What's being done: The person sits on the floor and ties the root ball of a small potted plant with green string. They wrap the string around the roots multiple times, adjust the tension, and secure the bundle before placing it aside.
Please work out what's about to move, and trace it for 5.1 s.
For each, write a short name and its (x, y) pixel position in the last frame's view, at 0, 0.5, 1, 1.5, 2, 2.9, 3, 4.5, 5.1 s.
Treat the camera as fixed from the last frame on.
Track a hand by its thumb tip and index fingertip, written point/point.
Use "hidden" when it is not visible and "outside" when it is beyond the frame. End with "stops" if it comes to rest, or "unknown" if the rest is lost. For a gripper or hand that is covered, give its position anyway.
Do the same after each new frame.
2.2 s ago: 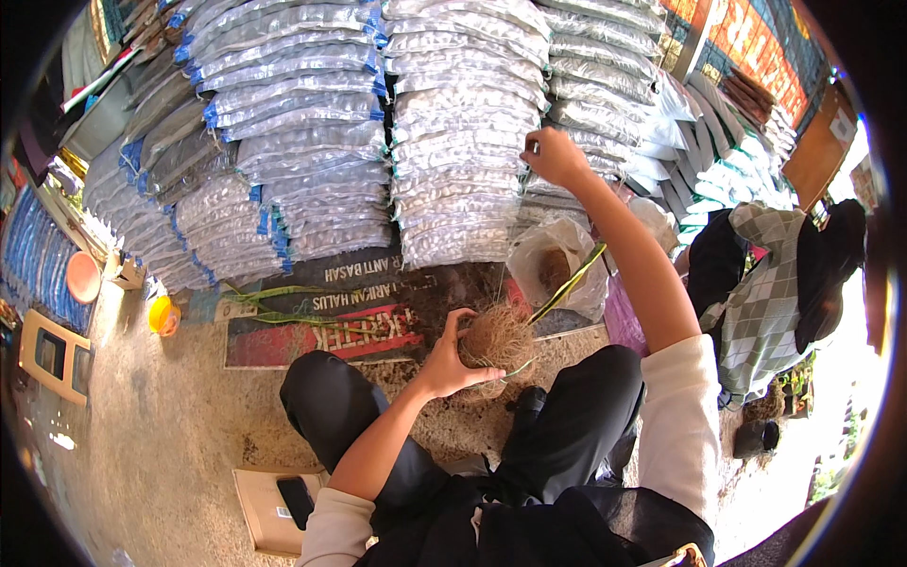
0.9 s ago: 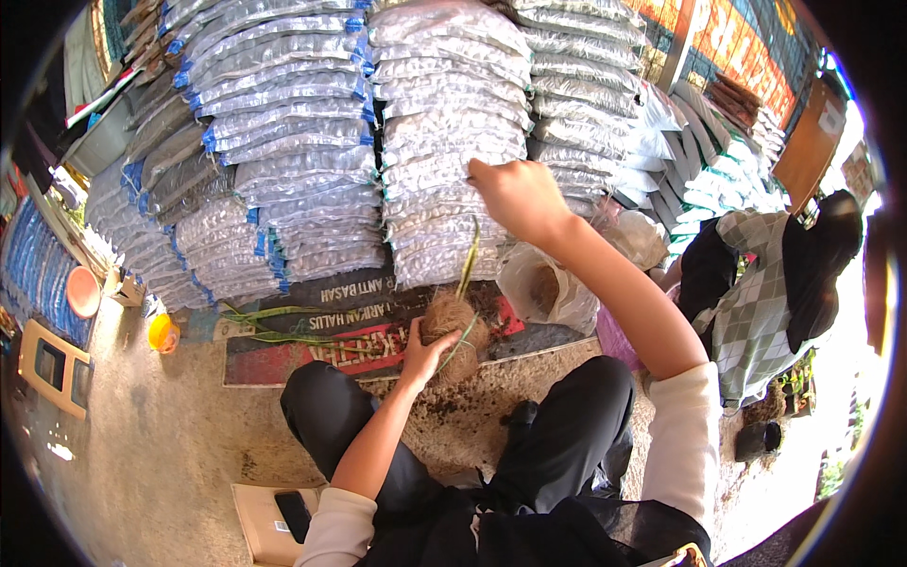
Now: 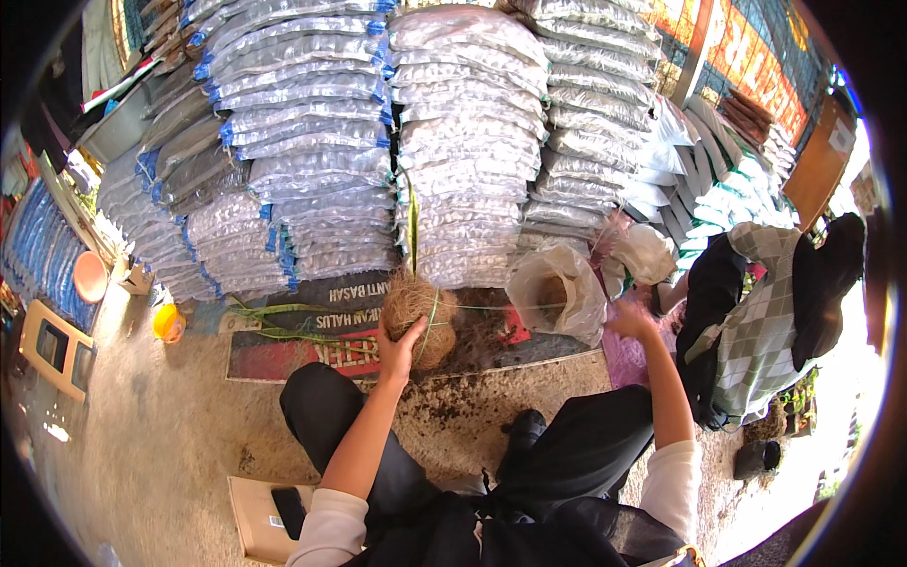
thin green string: (510, 308) (464, 321) (429, 313) (439, 323) (431, 327) (430, 339) (430, 338) (430, 327) (427, 340)
left hand: (422, 317)/(394, 303) (418, 325)/(390, 305) (419, 327)/(393, 304) (421, 324)/(401, 308) (399, 319)/(404, 321) (403, 321)/(407, 321) (404, 321)/(406, 321) (421, 324)/(400, 325) (419, 323)/(406, 322)
right hand: (604, 320)/(609, 308) (519, 267)/(520, 250) (442, 313)/(439, 302) (449, 308)/(445, 306) (444, 351)/(444, 347) (437, 350)/(440, 340) (437, 349)/(440, 340) (437, 330)/(440, 323) (434, 333)/(437, 322)

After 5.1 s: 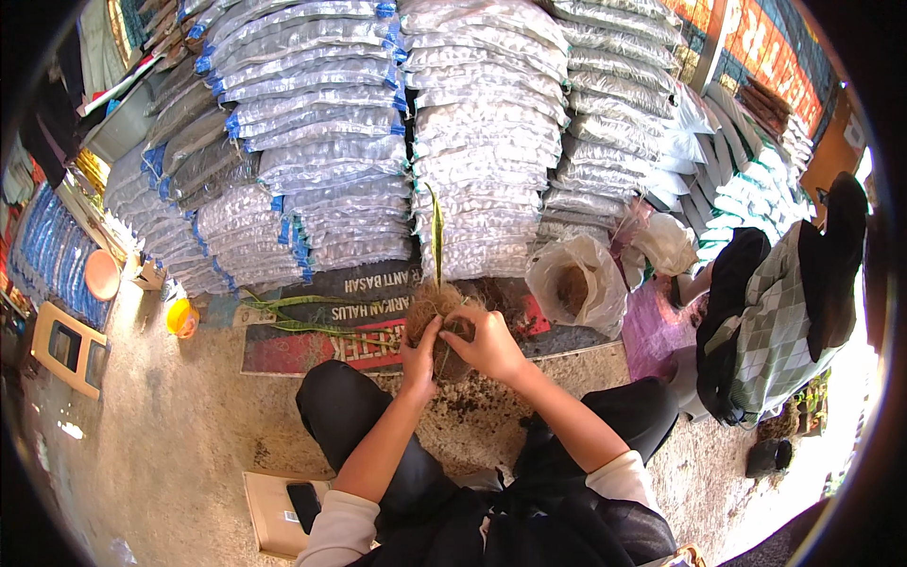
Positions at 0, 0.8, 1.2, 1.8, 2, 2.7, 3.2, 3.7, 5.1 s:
thin green string: (444, 336) (455, 321) (452, 326) (455, 321) (454, 322) (461, 325) (453, 331) (452, 322) (455, 329)
right hand: (451, 329)/(454, 318) (472, 335)/(474, 332) (459, 333)/(462, 322) (460, 322)/(461, 313) (459, 324)/(460, 314) (478, 320)/(483, 320) (461, 335)/(467, 326) (461, 320)/(464, 315) (467, 325)/(471, 324)

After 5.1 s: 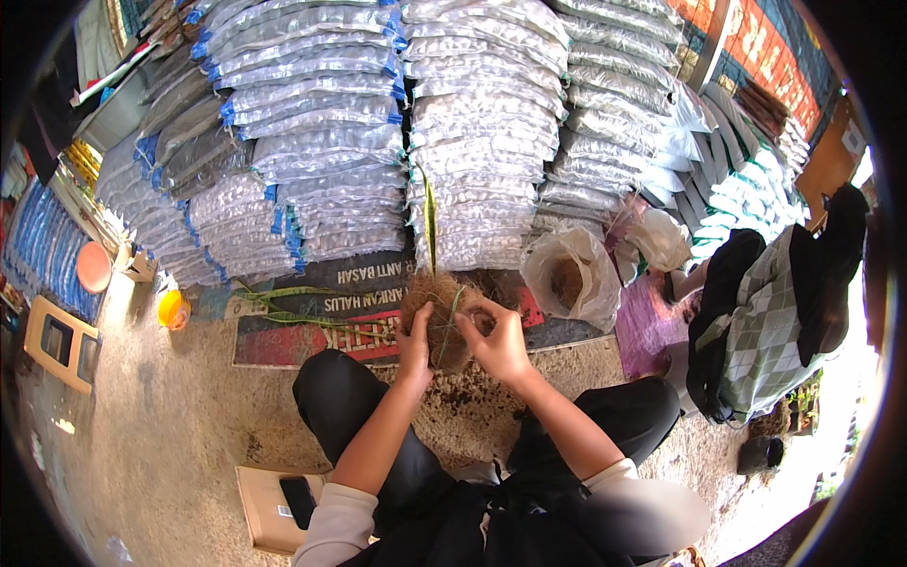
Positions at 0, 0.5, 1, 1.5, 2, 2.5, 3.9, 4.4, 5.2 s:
snake plant with coir-wrapped root ball: (441, 318) (430, 308) (411, 293) (405, 290) (418, 299) (418, 303) (477, 369) (473, 378) (482, 395)
thin green string: (452, 320) (465, 317) (477, 332) (471, 335) (440, 323) (456, 335) (491, 361) (486, 373) (492, 365)
left hand: (426, 306)/(417, 308) (400, 292)/(408, 288) (372, 276)/(392, 266) (363, 276)/(389, 266) (374, 286)/(397, 276) (381, 288)/(401, 278) (460, 349)/(469, 343) (463, 349)/(473, 355) (486, 379)/(488, 364)
right hand: (463, 316)/(468, 315) (495, 334)/(498, 343) (520, 355)/(520, 359) (537, 374)/(536, 366) (460, 341)/(450, 337) (481, 346)/(485, 358) (478, 310)/(468, 316) (517, 322)/(525, 316) (470, 345)/(488, 356)

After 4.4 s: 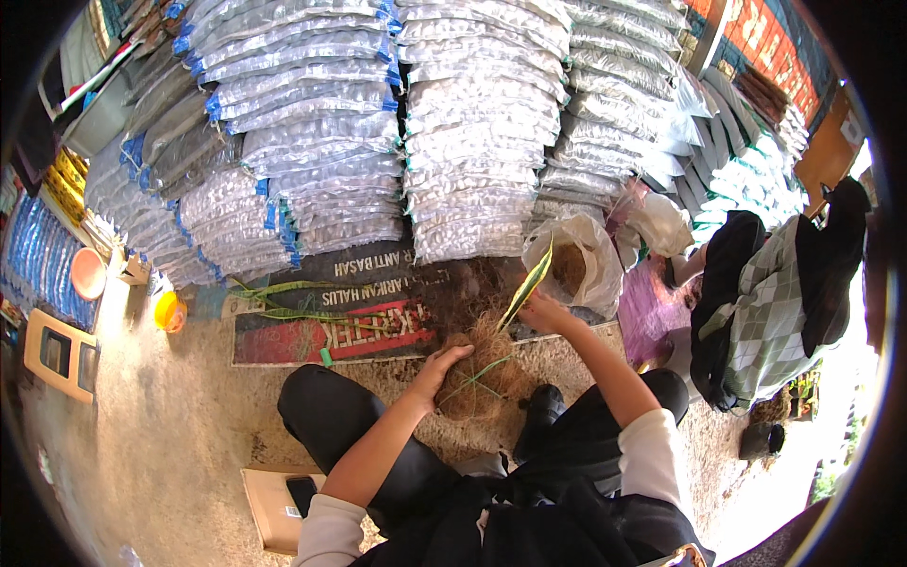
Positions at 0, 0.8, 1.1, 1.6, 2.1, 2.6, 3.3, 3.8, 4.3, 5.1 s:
snake plant with coir-wrapped root ball: (478, 373) (488, 390) (484, 384) (463, 336) (405, 300) (411, 305) (414, 308) (406, 304) (461, 325) (482, 360)
thin green string: (489, 364) (496, 358) (495, 327) (467, 297) (488, 320) (491, 323) (444, 324) (456, 324) (461, 334) (490, 353)
left hand: (466, 344)/(476, 349) (492, 375)/(492, 358) (487, 361)/(485, 348) (445, 310)/(441, 321) (372, 289)/(385, 283) (379, 293)/(394, 284) (381, 295)/(391, 288) (368, 294)/(385, 283) (421, 303)/(431, 299) (477, 370)/(467, 333)
right hand: (519, 312)/(527, 304) (473, 338)/(491, 349) (495, 300)/(503, 291) (476, 244)/(486, 236) (555, 336)/(564, 333) (552, 312)/(550, 295) (465, 331)/(464, 323) (492, 339)/(492, 330) (468, 337)/(458, 319) (497, 319)/(487, 303)

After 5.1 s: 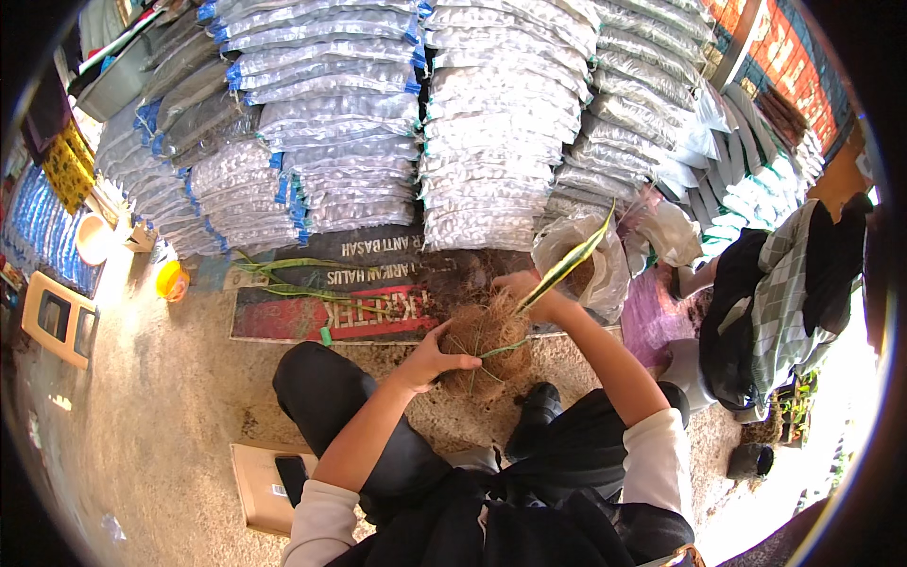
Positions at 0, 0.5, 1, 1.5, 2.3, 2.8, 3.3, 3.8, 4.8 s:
snake plant with coir-wrapped root ball: (486, 350) (487, 355) (499, 362) (503, 371) (451, 297) (438, 289) (437, 290) (439, 287) (460, 349)
thin green string: (493, 344) (502, 341) (512, 326) (510, 344) (472, 293) (449, 310) (459, 314) (475, 320) (434, 345)
left hand: (481, 359)/(473, 322) (487, 365)/(479, 327) (496, 380)/(493, 332) (498, 392)/(502, 340) (444, 293)/(427, 289) (400, 284)/(421, 276) (400, 277)/(414, 268) (404, 280)/(414, 274) (419, 332)/(402, 333)
right hand: (504, 311)/(495, 294) (525, 270)/(526, 261) (539, 260)/(533, 258) (510, 316)/(523, 325) (494, 294)/(492, 289) (470, 322)/(466, 322) (484, 330)/(483, 331) (509, 311)/(512, 305) (454, 353)/(481, 340)

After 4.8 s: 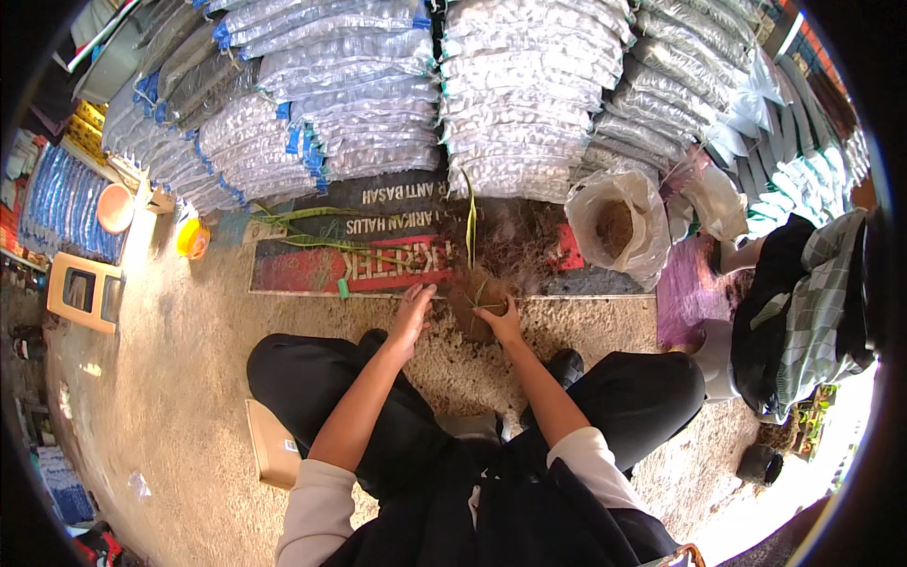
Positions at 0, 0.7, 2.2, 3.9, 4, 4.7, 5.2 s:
snake plant with coir-wrapped root ball: (479, 303) (479, 313) (469, 311) (482, 327) stops
thin green string: (451, 299) (400, 306) (284, 237) (356, 179) (355, 180) (411, 145) (436, 171)
left hand: (433, 284)/(418, 284) (395, 310)/(396, 316) (245, 197)/(247, 194) (320, 140)/(343, 132) (321, 149)/(333, 137) (318, 211)/(316, 211) (265, 237)/(265, 235)
right hand: (474, 307)/(505, 293) (478, 311)/(511, 292) (461, 328)/(461, 308) (368, 175)/(358, 184) (375, 159)/(364, 168) (588, 61)/(579, 58) (670, 102)/(662, 104)

